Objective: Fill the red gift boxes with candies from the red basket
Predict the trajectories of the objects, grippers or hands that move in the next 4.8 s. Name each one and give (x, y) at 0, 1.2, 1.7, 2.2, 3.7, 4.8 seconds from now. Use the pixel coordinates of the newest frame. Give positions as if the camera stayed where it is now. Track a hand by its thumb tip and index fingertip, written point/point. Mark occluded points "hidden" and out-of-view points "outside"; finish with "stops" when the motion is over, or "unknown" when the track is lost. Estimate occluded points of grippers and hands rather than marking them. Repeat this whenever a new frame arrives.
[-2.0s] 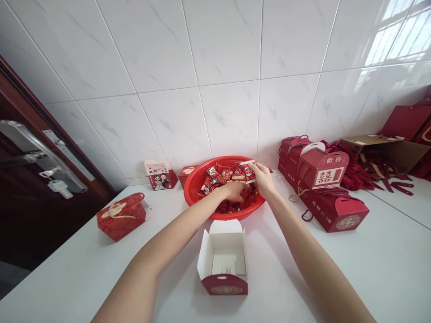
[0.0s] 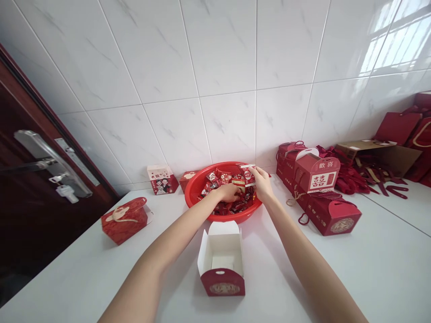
red snack packet with white edges: (249, 176) (243, 188) (244, 192) (233, 213) (222, 272) hidden
small wrapped candy: hidden (212, 197) (219, 229) (231, 264) hidden hidden
left hand: (237, 198)/(238, 200) (215, 200)/(218, 191) (218, 235)/(226, 226) (207, 254)/(209, 250) (215, 297)/(205, 258) (213, 258)/(208, 243)
right hand: (247, 166)/(249, 172) (235, 177)/(232, 180) (233, 183)/(230, 188) (217, 209)/(235, 218) (228, 236)/(237, 237) unknown

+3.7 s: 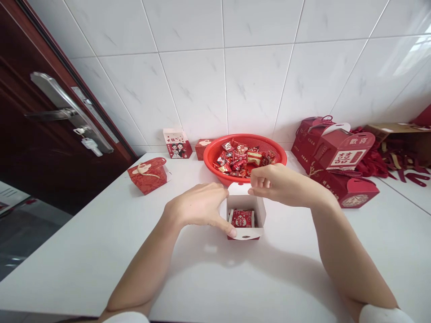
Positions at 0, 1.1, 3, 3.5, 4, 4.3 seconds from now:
red gift box with round gold emblem: (244, 218) (244, 221) hidden (369, 168) (377, 170) (377, 170)
left hand: (238, 234)/(225, 209) (233, 208)/(227, 197) (243, 186)/(241, 177) (243, 186)/(241, 177) (245, 188)/(243, 181) (245, 183)/(245, 174)

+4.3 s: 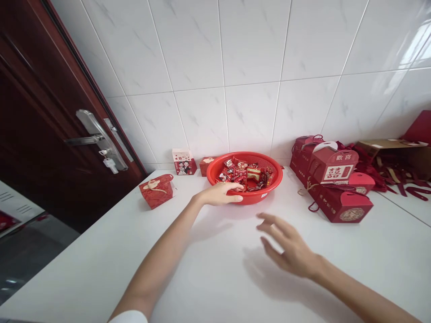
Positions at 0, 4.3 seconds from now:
left hand: (244, 196)/(245, 188) (179, 189)/(178, 191)
right hand: (267, 236)/(258, 230) (214, 268)/(206, 241)

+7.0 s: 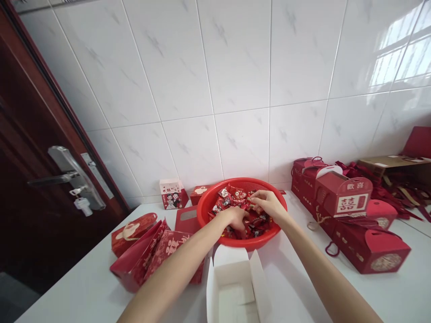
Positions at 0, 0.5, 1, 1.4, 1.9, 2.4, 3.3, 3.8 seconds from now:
left hand: (243, 238)/(249, 224) (245, 210)/(249, 200) (252, 212)/(251, 180) (252, 208)/(247, 178) (239, 202)/(243, 182) (238, 196)/(243, 183) (249, 226)/(256, 225) (237, 239)/(238, 217)
right hand: (249, 199)/(250, 199) (253, 197)/(252, 196) (250, 199)/(252, 191) (254, 197)/(256, 192) (259, 192)/(260, 190) stops

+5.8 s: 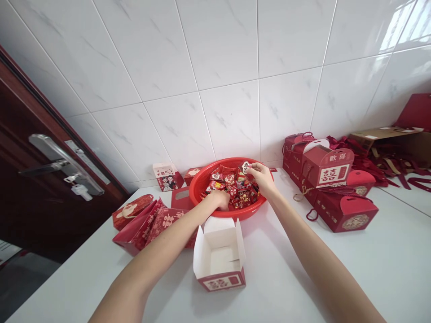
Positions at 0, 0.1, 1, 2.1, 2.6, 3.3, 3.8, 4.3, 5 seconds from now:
red candy packet with cartoon print: (246, 169) (246, 169) (246, 169) (248, 169) (253, 165) (255, 163) (255, 164) (252, 165) (252, 166)
right hand: (246, 171)/(247, 169) (246, 171)/(247, 169) (245, 170)/(247, 169) (245, 170)/(248, 169) (250, 166)/(253, 166) (252, 165)/(256, 164) (251, 165)/(255, 164) (249, 167)/(252, 166) (248, 167)/(252, 167)

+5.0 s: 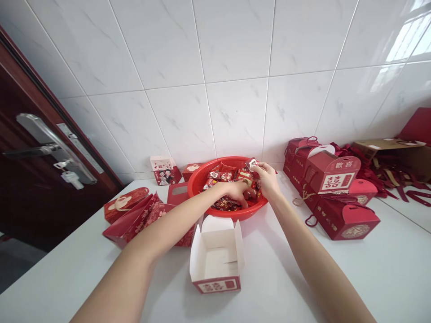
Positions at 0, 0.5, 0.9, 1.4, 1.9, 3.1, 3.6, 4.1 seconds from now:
red candy packet with cartoon print: (253, 166) (252, 166) (248, 168) (249, 168) (248, 169) (219, 227) (214, 262) (214, 262)
small red wrapped candies: hidden hidden hidden hidden (249, 188) (220, 273) stops
left hand: (244, 205)/(252, 204) (243, 194)/(246, 192) (240, 183)/(240, 185) (233, 191)/(244, 190) (247, 199)/(255, 192) (199, 239)/(209, 228) (222, 208)/(229, 210) unknown
right hand: (251, 167)/(254, 167) (251, 167)/(254, 167) (247, 168)/(249, 169) (247, 169)/(250, 169) (247, 169)/(250, 168) (213, 223)/(209, 223) (238, 183)/(237, 183) (251, 175)/(248, 175)

